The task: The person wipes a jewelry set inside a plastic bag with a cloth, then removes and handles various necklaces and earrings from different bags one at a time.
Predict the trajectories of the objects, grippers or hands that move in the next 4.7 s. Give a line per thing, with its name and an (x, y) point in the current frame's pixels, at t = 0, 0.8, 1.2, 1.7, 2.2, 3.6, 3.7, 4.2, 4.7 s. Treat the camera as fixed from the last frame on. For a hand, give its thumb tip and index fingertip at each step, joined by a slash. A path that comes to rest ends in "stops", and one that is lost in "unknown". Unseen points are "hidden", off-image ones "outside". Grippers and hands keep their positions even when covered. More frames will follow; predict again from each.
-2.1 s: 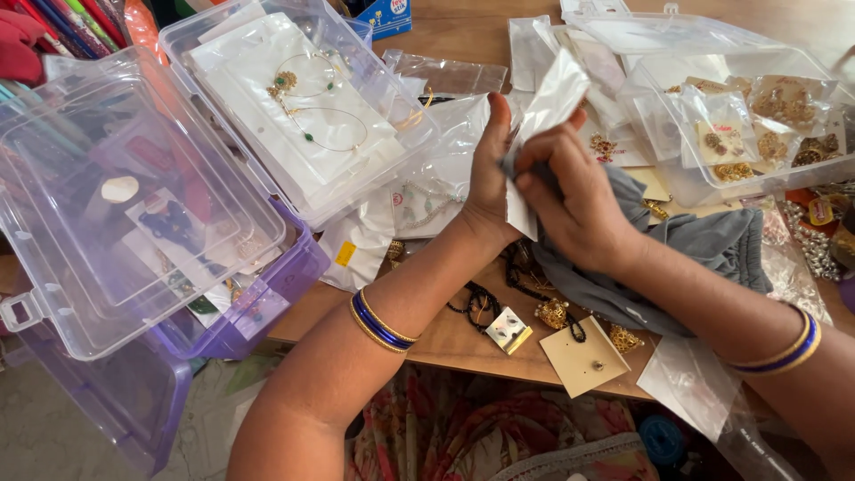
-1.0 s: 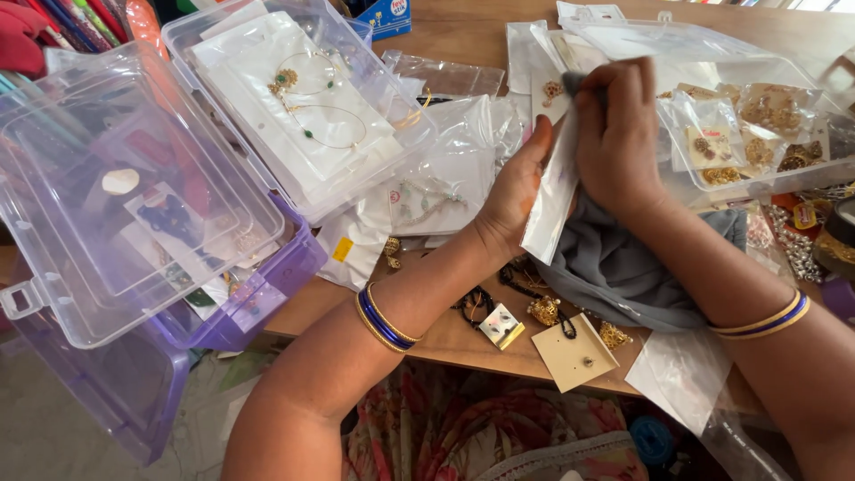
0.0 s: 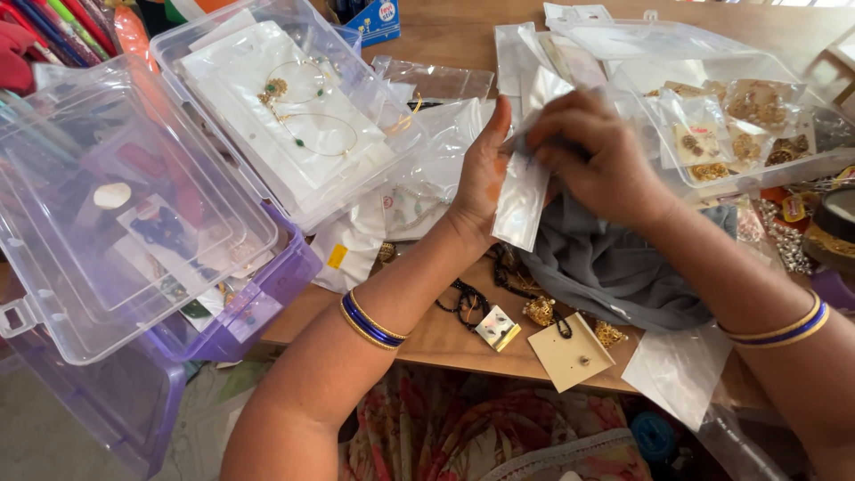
narrow clear packet with jewelry on a white card: (526, 171) (540, 140) (549, 177) (550, 166) (595, 123) (483, 147) (485, 151) (531, 194) (533, 225)
gray cloth: (621, 261) (636, 274) (619, 257) (617, 255) (608, 258) (625, 266) (619, 252) (627, 265) (633, 275)
left hand: (492, 121)/(554, 130) (479, 101)/(562, 107) (560, 136)/(562, 92) (562, 144)/(549, 130) (505, 110)/(558, 150) (472, 93)/(470, 59) (473, 95)/(478, 63) (507, 117)/(560, 118) (516, 110)/(572, 107)
right hand: (539, 160)/(530, 155) (516, 203)/(508, 191) (595, 100)/(592, 88) (605, 96)/(565, 98) (596, 116)/(612, 122) (543, 195)/(528, 172) (563, 148)/(561, 127) (561, 128)/(568, 115) (546, 157)/(547, 139)

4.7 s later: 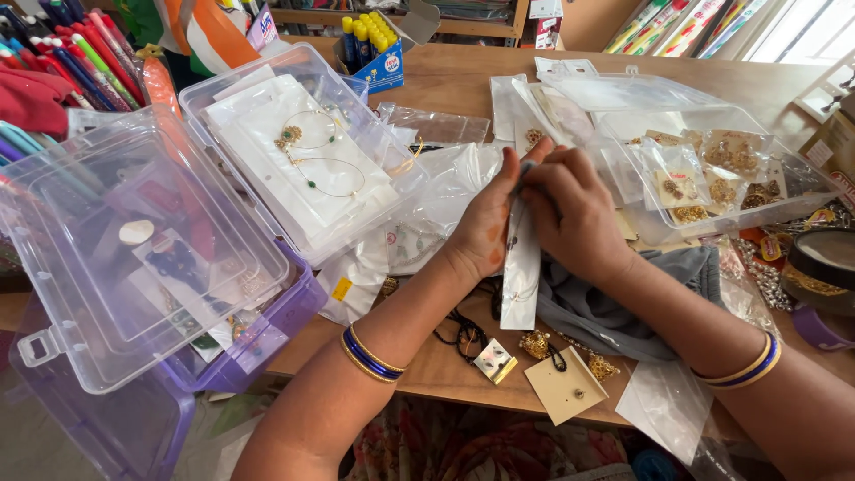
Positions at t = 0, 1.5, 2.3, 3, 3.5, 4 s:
narrow clear packet with jewelry on a white card: (522, 254) (544, 142) (552, 102) (362, 105) hidden hidden
gray cloth: (617, 301) (604, 272) (612, 297) stops
large clear plastic bag with gold necklaces: (438, 207) (438, 207) (438, 207) (438, 207) (438, 207) (473, 222)
left hand: (503, 147)/(555, 144) (493, 141)/(491, 122) (514, 150)/(517, 145) (252, 99)/(232, 79) (386, 86)/(385, 80) (503, 222)/(505, 196)
right hand: (532, 190)/(532, 174) (621, 119)/(607, 124) (616, 120)/(611, 124) (404, 128)/(403, 122) (465, 175)/(478, 152) (549, 213)/(578, 217)

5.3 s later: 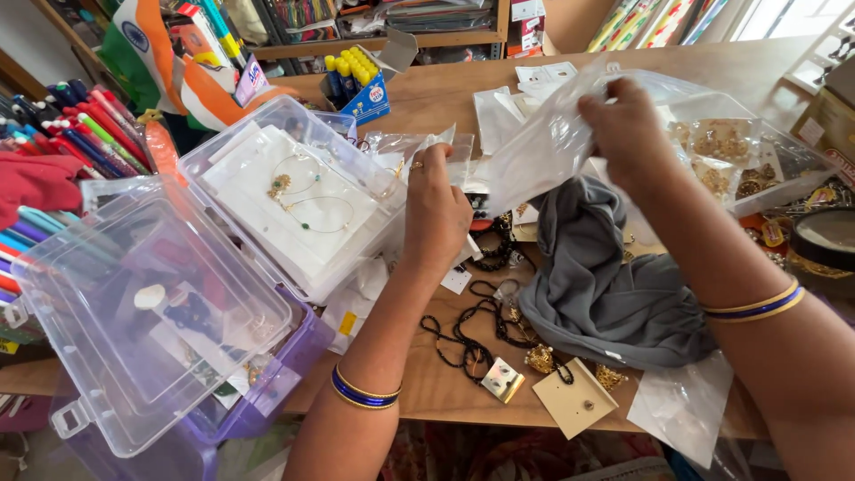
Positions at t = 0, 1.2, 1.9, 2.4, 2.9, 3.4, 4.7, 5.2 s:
large clear plastic bag with gold necklaces: (537, 150) (521, 161) (481, 108) (501, 111) (512, 98) (514, 100) (484, 121) (489, 152)
white card with gold V-shaped necklace and earrings: hidden (537, 215) (533, 150) (544, 138) (559, 123) (548, 132) (531, 132) (528, 157)
left hand: (448, 186)/(448, 150) (481, 183)/(485, 171) (442, 157)/(444, 155) (465, 162)/(458, 154) (494, 177)/(484, 171) (494, 187)/(498, 193) (512, 196)/(511, 193) (519, 209)/(512, 206)
right hand: (584, 101)/(586, 97) (600, 132)/(582, 137) (600, 107)/(592, 103) (568, 148)/(554, 150) (589, 128)/(568, 119) (566, 149)/(560, 133) (523, 203)/(531, 187) (542, 192)/(515, 182)

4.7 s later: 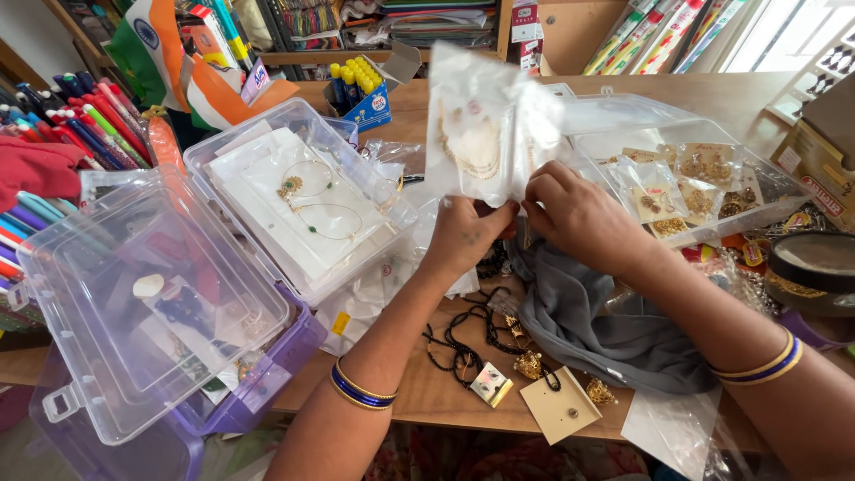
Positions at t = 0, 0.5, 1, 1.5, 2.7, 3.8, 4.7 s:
large clear plastic bag with gold necklaces: (494, 131) (504, 162) (483, 157) (488, 159) (549, 193) (526, 195) (510, 205)
white card with gold V-shaped necklace and earrings: (537, 144) (533, 168) (505, 158) (504, 157) (544, 194) (535, 185) (525, 189)
left hand: (515, 204)/(514, 201) (520, 217)/(514, 214) (504, 189)/(499, 199) (511, 193)/(513, 197) (509, 189)/(487, 169) (517, 204)/(497, 186) (502, 207)/(477, 154)
right hand: (526, 211)/(534, 197) (545, 202)/(519, 190) (540, 191)/(547, 185) (533, 201)/(539, 192) (574, 148)/(575, 129) (572, 158)/(577, 148) (545, 195)/(567, 171)

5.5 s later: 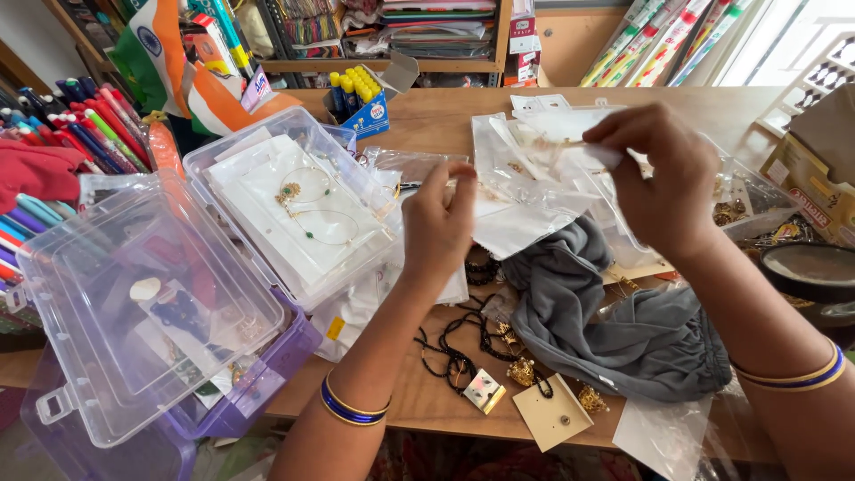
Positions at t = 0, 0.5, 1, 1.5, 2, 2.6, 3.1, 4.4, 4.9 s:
large clear plastic bag with gold necklaces: (514, 211) (453, 192) stops
white card with gold V-shaped necklace and earrings: (568, 147) (512, 159) (537, 161) (503, 166) (418, 175) (479, 202) (506, 227) (532, 248) (536, 236)
left hand: (474, 173)/(471, 175) (485, 179)/(490, 169) (493, 177)/(491, 169) (467, 171)/(477, 159) (425, 153)/(456, 154) (485, 187)/(513, 190) (519, 207)/(537, 215) (527, 211)/(536, 192) (524, 219)/(531, 188)
right hand: (599, 138)/(609, 145) (550, 189)/(539, 156) (513, 232)/(497, 226) (544, 220)/(527, 207) (499, 242)/(493, 231) (531, 207)/(517, 195) (543, 197)/(535, 181) (549, 198)/(534, 196) (545, 188)/(537, 172)

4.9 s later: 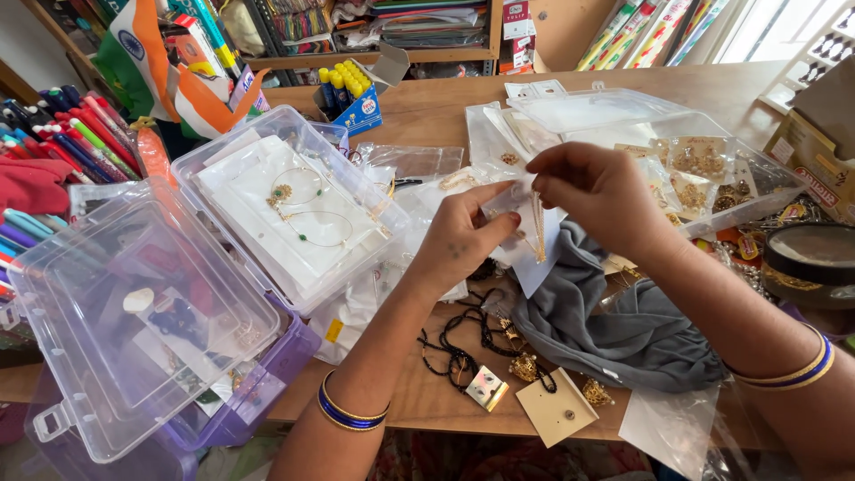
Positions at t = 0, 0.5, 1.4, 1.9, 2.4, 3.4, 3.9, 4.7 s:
white card with gold V-shaped necklace and earrings: (532, 234) (530, 229) (524, 221) (522, 218) (521, 218) (527, 226) (525, 214) (511, 178)
left hand: (519, 217)/(525, 185) (515, 212)/(519, 182) (511, 206)/(517, 179) (506, 199)/(510, 170) (506, 198)/(508, 171) (513, 203)/(527, 179) (506, 195)/(513, 165) (495, 186)/(459, 130)
right hand: (539, 184)/(531, 169) (547, 179)/(539, 173) (541, 185)/(539, 171) (543, 187)/(542, 178) (542, 193)/(543, 178) (538, 195)/(542, 186) (542, 180)/(548, 174) (558, 164)/(561, 149)

